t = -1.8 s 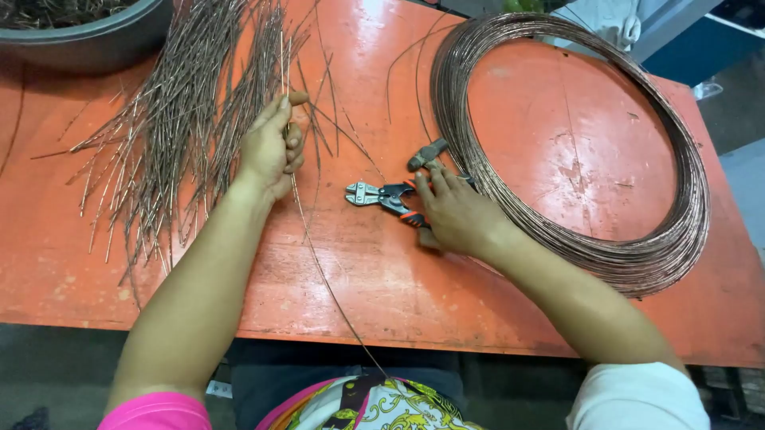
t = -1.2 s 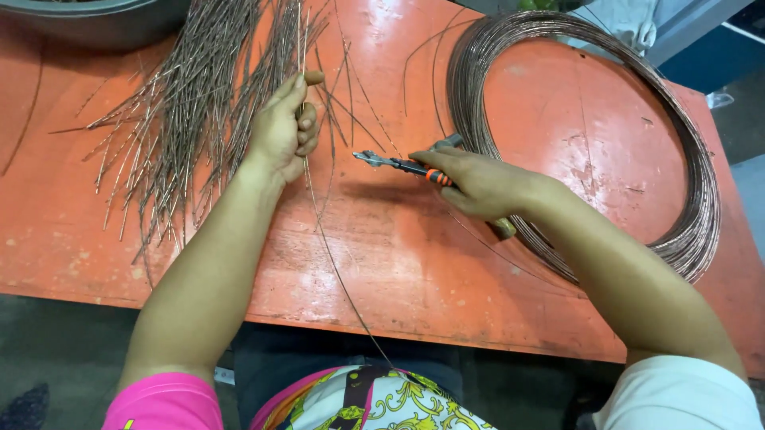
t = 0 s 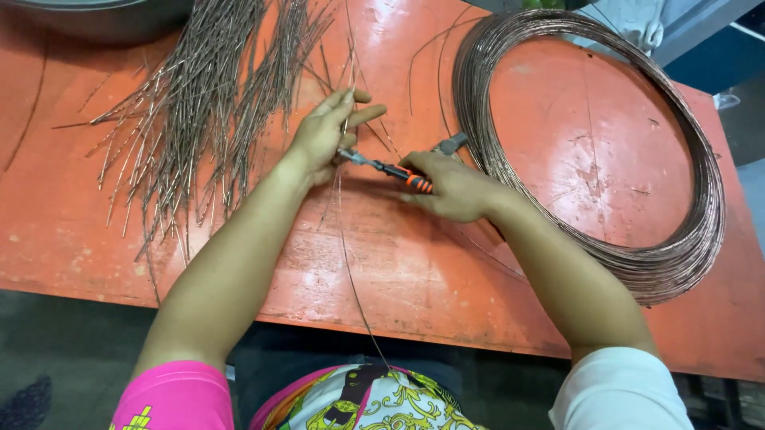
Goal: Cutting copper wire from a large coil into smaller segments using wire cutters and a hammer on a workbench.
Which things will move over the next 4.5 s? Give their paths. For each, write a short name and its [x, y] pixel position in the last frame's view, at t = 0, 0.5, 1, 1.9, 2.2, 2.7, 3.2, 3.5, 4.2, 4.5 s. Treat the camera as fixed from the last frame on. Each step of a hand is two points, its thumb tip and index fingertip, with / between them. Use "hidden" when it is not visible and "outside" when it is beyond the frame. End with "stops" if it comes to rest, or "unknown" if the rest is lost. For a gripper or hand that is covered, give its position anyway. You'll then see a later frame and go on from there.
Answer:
orange and black wire cutters: [392, 171] [378, 177] [383, 198] [389, 202] [389, 202] [382, 193] [381, 186] [382, 187] [361, 180] [358, 184]
wooden-handled hammer: [452, 147] [452, 147] [452, 147] [431, 148] [425, 147] [436, 142] stops
copper wire strand: [339, 185] [343, 191] [337, 184] [340, 182] [339, 182] [323, 179] [307, 169] stops
left hand: [351, 96]/[365, 96] [355, 109]/[366, 110] [354, 112]/[366, 115] [354, 111]/[366, 115] [352, 109]/[363, 114] [324, 96]/[338, 100] [298, 79]/[315, 74] [292, 74]/[310, 70] [294, 75]/[312, 69] [297, 78]/[316, 72]
right hand: [404, 200]/[402, 174] [389, 203]/[393, 161] [394, 229]/[402, 178] [410, 149]/[414, 139] [408, 160]/[419, 142] [412, 221]/[402, 192] [412, 200]/[398, 162] [405, 202]/[382, 170] [378, 199]/[390, 187] [375, 203]/[382, 193]

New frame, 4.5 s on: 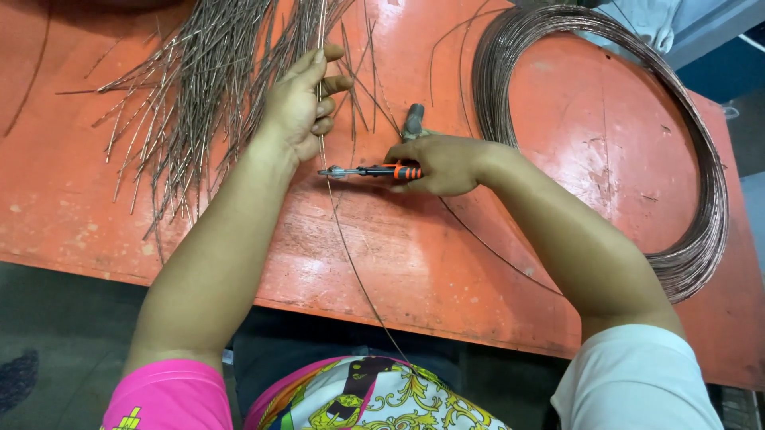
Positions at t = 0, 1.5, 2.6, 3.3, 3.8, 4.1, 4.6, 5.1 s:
orange and black wire cutters: [375, 172] [377, 176] [413, 84] [410, 86] [411, 91] [416, 79] [419, 103] [409, 148]
copper wire strand: [324, 155] [329, 154] [384, 192] [386, 199] [389, 206] [390, 201] [353, 154] [330, 137]
left hand: [322, 55]/[342, 51] [328, 52]/[349, 42] [362, 128]/[381, 122] [361, 137]/[381, 134] [368, 145]/[383, 144] [371, 143]/[387, 133] [324, 98]/[334, 77] [300, 70]/[309, 51]
right hand: [395, 193]/[401, 182] [408, 192]/[400, 188] [431, 110]/[427, 99] [430, 115]/[417, 89] [428, 115]/[424, 105] [436, 110]/[451, 103] [439, 126]/[426, 105] [442, 161]/[432, 150]

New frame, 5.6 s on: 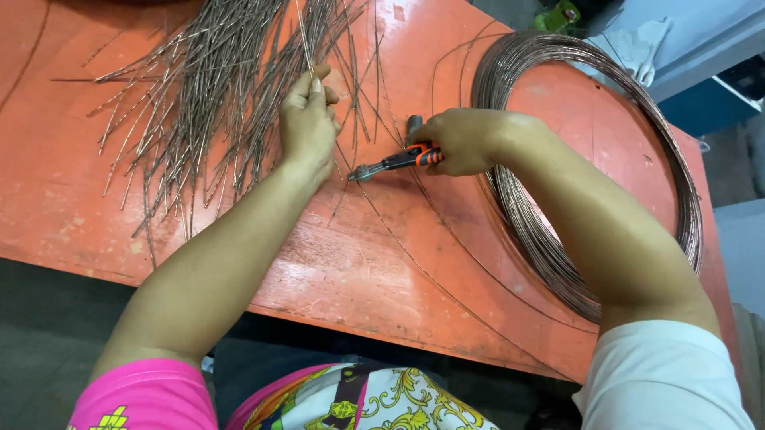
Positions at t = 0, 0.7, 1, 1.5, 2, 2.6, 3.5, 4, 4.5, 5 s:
orange and black wire cutters: [399, 160] [402, 166] [440, 131] [454, 134] [444, 154] [476, 213] [530, 317] [573, 286] [473, 306] [479, 318]
copper wire strand: [338, 148] [339, 139] [366, 150] [424, 228] [429, 262] [427, 238] [456, 231] [461, 230] [341, 200] [302, 190]
left hand: [318, 84]/[330, 67] [317, 77]/[329, 56] [338, 114]/[352, 101] [414, 193]/[429, 183] [414, 220]/[428, 206] [397, 201]/[407, 194] [433, 193]/[445, 189] [433, 191]/[446, 186] [306, 148]/[313, 134] [270, 108]/[289, 99]
right hand: [434, 172]/[431, 162] [444, 176]/[435, 167] [485, 147]/[479, 140] [474, 166]/[479, 153] [471, 177]/[460, 163] [489, 252]/[497, 230] [561, 345]/[541, 330] [616, 323]/[608, 284] [512, 326]/[489, 290] [503, 335]/[483, 289]

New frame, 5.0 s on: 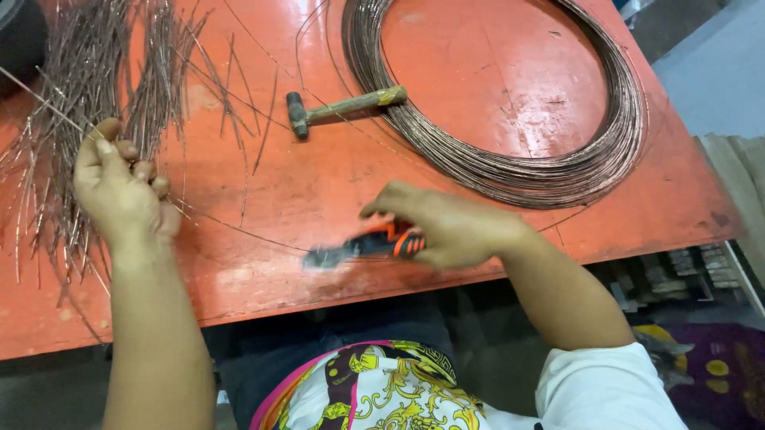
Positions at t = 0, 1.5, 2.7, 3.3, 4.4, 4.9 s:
orange and black wire cutters: [368, 246] [323, 106] [301, 194] [284, 202] [250, 243] [282, 254]
copper wire strand: [182, 203] [255, 169] [167, 160] [185, 157] [185, 156] [161, 164]
left hand: [102, 142]/[115, 126] [230, 107]/[245, 102] [115, 91]/[131, 79] [130, 93]/[145, 77] [128, 90]/[142, 76] [86, 86]/[97, 69]
right hand: [397, 252]/[362, 219] [358, 119]/[344, 97] [317, 217]/[309, 187] [314, 224]/[286, 198] [286, 238]/[274, 222] [307, 251]/[291, 238]

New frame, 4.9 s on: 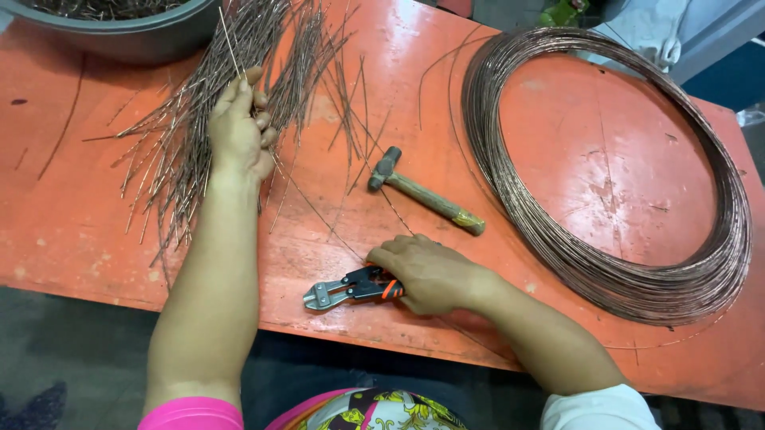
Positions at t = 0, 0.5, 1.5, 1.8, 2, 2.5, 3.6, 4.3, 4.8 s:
orange and black wire cutters: [361, 287] [357, 274] [342, 165] [342, 166] [336, 170] [330, 168] [367, 126] [343, 129] [345, 139]
copper wire strand: [277, 165] [285, 165] [287, 167] [288, 166] [290, 165] [286, 163] [318, 182] [310, 266] [303, 280]
left hand: [246, 83]/[259, 70] [257, 88]/[266, 68] [268, 81]/[275, 61] [269, 81]/[277, 60] [268, 80]/[277, 60] [263, 76]/[270, 55] [293, 140]/[301, 119] [294, 198]/[307, 179] [290, 205]/[303, 185]
right hand: [387, 291]/[374, 273] [389, 282]/[372, 268] [376, 173]/[366, 168] [374, 178]/[367, 170] [368, 181]/[365, 175] [358, 183]/[353, 178] [405, 157]/[406, 142] [375, 164]/[379, 151] [366, 173]/[365, 161]

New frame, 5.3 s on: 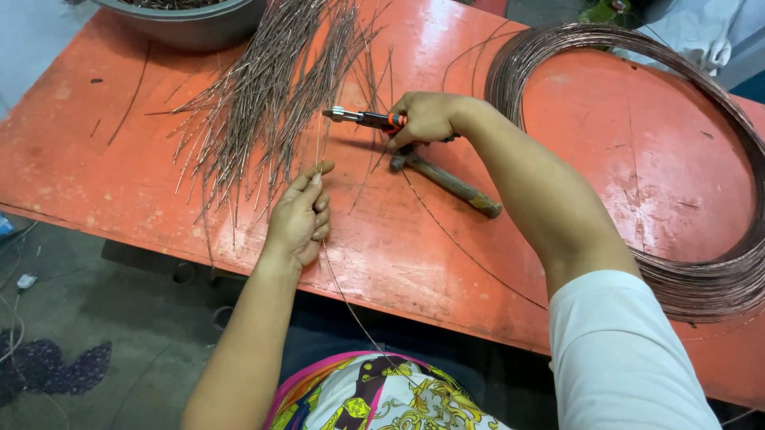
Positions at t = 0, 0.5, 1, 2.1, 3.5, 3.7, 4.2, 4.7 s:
orange and black wire cutters: [372, 119] [376, 151] [365, 164] [370, 116] [365, 112] [363, 119] [372, 126] [372, 111]
copper wire strand: [323, 244] [290, 177] [305, 161] [323, 164] [315, 201] [302, 158] [309, 140] [309, 144]
left hand: [316, 177]/[329, 162] [269, 102]/[282, 87] [287, 78]/[296, 61] [303, 128]/[314, 115] [289, 136]/[299, 120] [276, 91]/[285, 73] [294, 71]/[301, 55] [293, 74]/[299, 60]
right hand: [391, 146]/[393, 141] [397, 175]/[401, 163] [394, 175]/[393, 172] [390, 145]/[380, 124] [377, 145]/[375, 134] [378, 152]/[382, 134] [385, 156]/[382, 120] [374, 133]/[377, 99]

